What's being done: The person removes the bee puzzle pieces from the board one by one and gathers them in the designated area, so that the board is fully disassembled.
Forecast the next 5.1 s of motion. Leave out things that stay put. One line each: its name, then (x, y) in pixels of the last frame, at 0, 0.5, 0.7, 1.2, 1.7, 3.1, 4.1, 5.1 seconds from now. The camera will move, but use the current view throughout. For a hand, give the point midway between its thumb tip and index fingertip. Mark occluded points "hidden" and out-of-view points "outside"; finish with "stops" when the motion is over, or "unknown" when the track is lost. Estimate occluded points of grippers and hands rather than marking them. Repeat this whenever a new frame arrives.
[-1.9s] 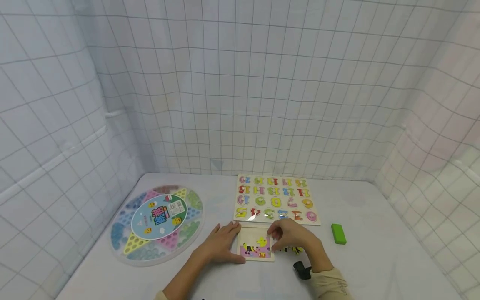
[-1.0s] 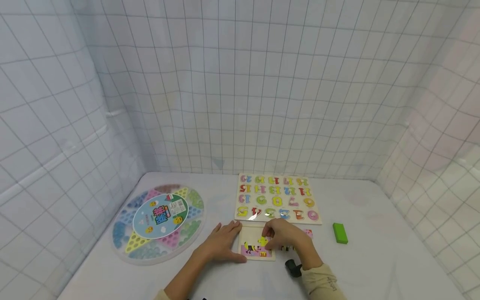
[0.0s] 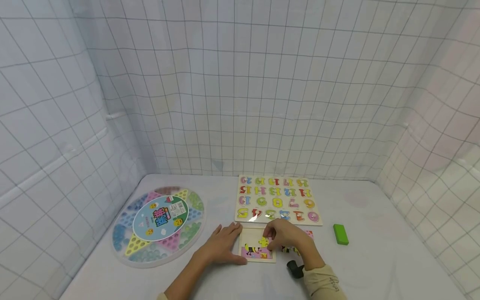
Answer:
yellow bee-face puzzle piece: (264, 242) (264, 241) (264, 242) (283, 246) (296, 246) (310, 247) stops
right hand: (258, 244) (258, 243) (258, 243) (277, 247) (289, 248) (303, 249) (294, 243) (242, 248)

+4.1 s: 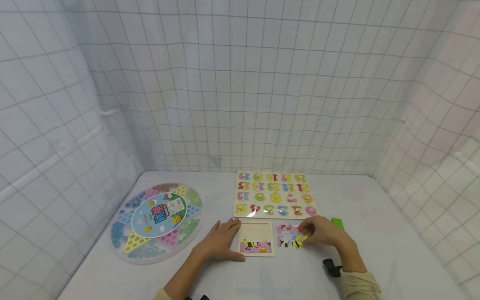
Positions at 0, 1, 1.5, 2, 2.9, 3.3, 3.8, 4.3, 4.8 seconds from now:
pink bee-tail corner puzzle piece: (245, 247) (245, 247) (244, 246) (244, 246) (245, 245) (244, 246) (250, 245) (271, 247) (282, 250)
right hand: (292, 238) (241, 244) (237, 248) (238, 248) (239, 247) (238, 247) (244, 245) (264, 247) (273, 252)

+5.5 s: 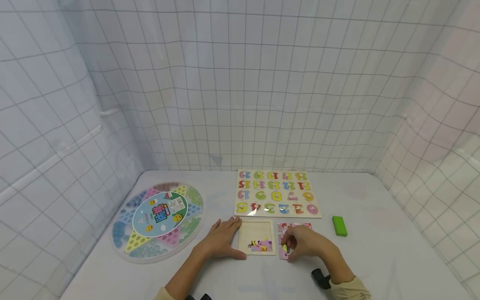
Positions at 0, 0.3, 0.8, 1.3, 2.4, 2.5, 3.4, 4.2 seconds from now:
right hand: (277, 253) (276, 253) (276, 253) (276, 252) (247, 248) stops

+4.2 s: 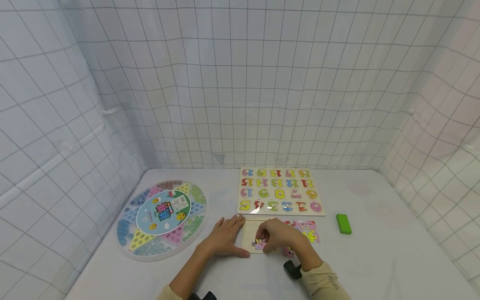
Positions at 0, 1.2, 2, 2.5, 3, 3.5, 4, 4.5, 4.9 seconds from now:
pink striped edge puzzle piece: (259, 245) (259, 245) (281, 246) (296, 248) (300, 250) stops
right hand: (254, 246) (254, 246) (274, 248) (290, 249) (294, 252) (294, 253) (294, 253) (287, 250) (271, 243)

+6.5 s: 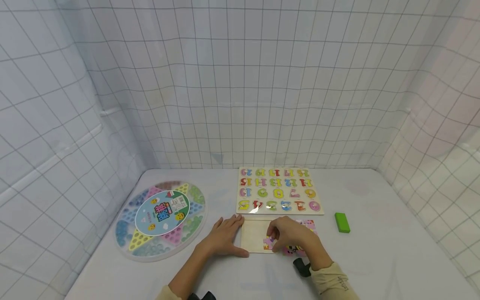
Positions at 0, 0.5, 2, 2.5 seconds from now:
pink corner puzzle piece with orange mark: (269, 244) (268, 244) (314, 247) (316, 249)
right hand: (263, 245) (263, 245) (307, 247) (310, 249)

